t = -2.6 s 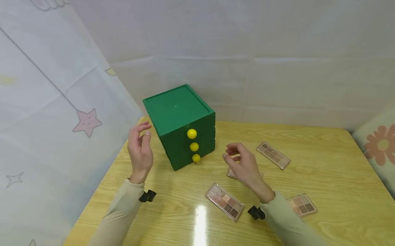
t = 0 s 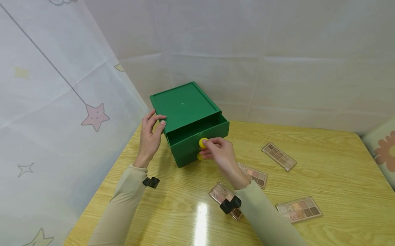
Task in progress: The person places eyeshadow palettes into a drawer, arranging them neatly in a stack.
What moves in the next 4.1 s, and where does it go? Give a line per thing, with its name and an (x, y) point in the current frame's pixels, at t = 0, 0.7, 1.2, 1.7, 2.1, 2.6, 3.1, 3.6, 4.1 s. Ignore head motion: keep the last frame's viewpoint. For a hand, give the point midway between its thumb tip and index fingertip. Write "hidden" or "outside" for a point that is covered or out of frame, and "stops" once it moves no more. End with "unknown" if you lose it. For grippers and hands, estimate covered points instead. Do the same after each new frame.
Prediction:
green top drawer with yellow knob: (199, 137) (204, 144) (206, 147) stops
right hand: (199, 142) (207, 156) (210, 162) (211, 164) (212, 164) (232, 162) (250, 168) (255, 179) (257, 180)

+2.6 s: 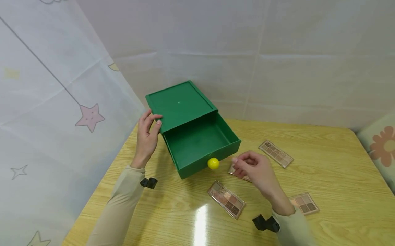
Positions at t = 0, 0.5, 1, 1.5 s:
right hand: (230, 161) (247, 167) (253, 177) (255, 178)

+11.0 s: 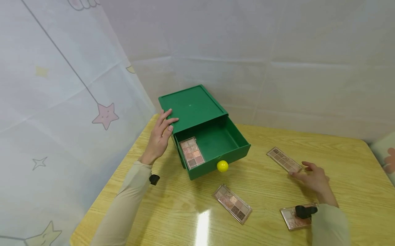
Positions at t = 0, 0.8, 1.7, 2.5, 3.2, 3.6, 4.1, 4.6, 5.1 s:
beige-toned eyeshadow palette: (285, 161) (284, 161) (285, 161) (287, 158) (295, 148) (298, 143) (301, 141) (304, 141) (306, 140)
right hand: (292, 168) (291, 170) (290, 170) (292, 167) (301, 158) (303, 152) (307, 151) (310, 150) (313, 153)

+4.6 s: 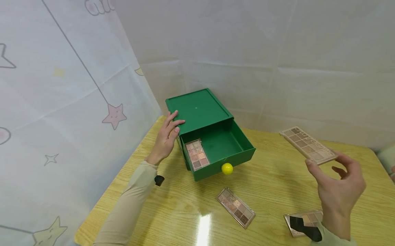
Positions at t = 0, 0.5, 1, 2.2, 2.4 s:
beige-toned eyeshadow palette: (308, 146) (311, 145) (298, 146) (245, 151) (237, 153)
right hand: (314, 155) (318, 158) (305, 160) (253, 165) (244, 166)

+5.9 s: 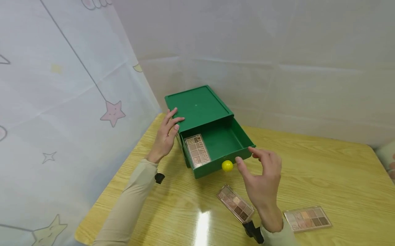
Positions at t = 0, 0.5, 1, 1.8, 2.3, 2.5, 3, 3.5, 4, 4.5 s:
peach and brown eyeshadow palette: (236, 204) (236, 204) (236, 204) (236, 204) (236, 203) (236, 202) (237, 200) (237, 195) (239, 193) (243, 190)
right hand: (238, 155) (256, 167) (248, 188) (241, 216) (242, 214) (242, 213) (243, 210) (243, 202) (244, 199) (248, 196)

